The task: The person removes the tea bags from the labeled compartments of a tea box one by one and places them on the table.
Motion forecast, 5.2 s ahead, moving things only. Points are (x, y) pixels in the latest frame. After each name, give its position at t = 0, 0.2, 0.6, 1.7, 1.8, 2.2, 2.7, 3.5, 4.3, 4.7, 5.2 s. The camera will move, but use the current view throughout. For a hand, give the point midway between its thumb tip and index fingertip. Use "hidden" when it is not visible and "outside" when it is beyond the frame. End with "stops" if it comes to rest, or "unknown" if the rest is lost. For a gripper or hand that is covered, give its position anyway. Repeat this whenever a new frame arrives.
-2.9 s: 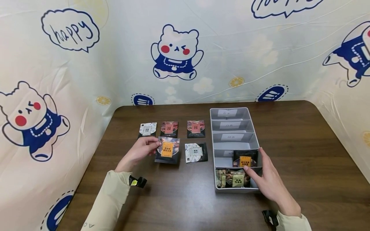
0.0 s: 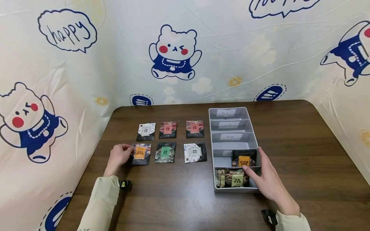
left hand: (126, 148) (126, 149) (126, 149) (184, 149) (192, 151) (219, 155) (229, 156) (231, 157) (233, 162) (233, 163) (231, 159)

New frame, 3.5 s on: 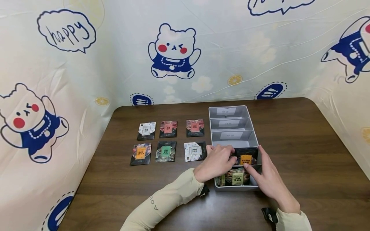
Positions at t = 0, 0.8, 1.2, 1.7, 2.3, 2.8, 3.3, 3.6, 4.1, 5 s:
orange-label tea bag: (246, 158) (248, 161) (248, 160) (245, 158) (240, 153) (233, 147) (222, 142) (215, 142) (202, 145) (197, 162)
left hand: (231, 156) (233, 161) (233, 161) (231, 157) (228, 150) (219, 143) (206, 138) (199, 137) (187, 140) (182, 157)

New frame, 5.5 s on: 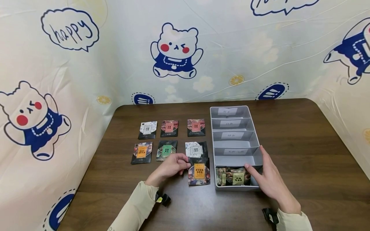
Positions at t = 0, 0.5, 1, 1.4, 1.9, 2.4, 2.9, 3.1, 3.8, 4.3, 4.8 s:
left hand: (184, 165) (183, 170) (182, 173) (182, 174) (181, 173) (182, 173) (183, 173) (185, 170) (212, 167) (221, 170) (220, 168)

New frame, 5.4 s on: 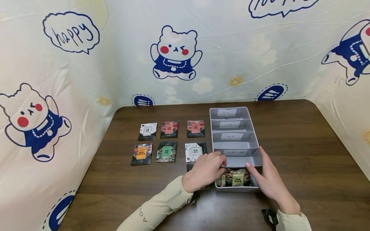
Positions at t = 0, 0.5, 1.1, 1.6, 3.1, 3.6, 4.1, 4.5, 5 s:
pale green-label tea bag: (238, 178) (238, 179) (239, 181) (240, 181) (234, 172) (223, 170) (211, 165) (199, 168) (184, 169)
left hand: (219, 168) (221, 173) (224, 180) (226, 182) (221, 169) (209, 166) (197, 160) (186, 161) (171, 163)

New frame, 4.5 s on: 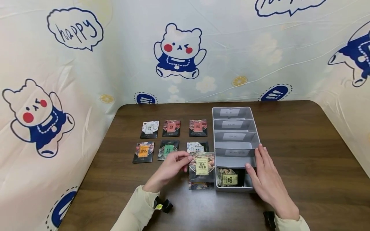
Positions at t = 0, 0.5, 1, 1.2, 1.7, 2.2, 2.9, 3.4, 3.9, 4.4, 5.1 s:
pale green-label tea bag: (202, 167) (189, 169) (172, 171) (171, 174) (166, 176) (166, 178) (166, 179) stops
left hand: (188, 160) (173, 162) (159, 164) (157, 166) (153, 169) (152, 171) (152, 172) (152, 172) (161, 168) (183, 167) (208, 170)

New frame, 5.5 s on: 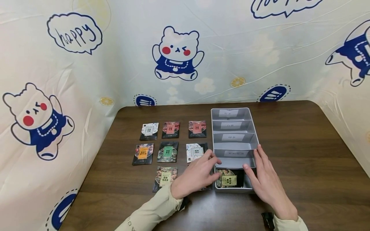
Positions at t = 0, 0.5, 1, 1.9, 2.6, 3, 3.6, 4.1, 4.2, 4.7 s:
pale green-label tea bag: (230, 178) (230, 178) (230, 178) (232, 179) (236, 179) stops
left hand: (216, 170) (216, 170) (218, 169) (216, 180) (223, 181) stops

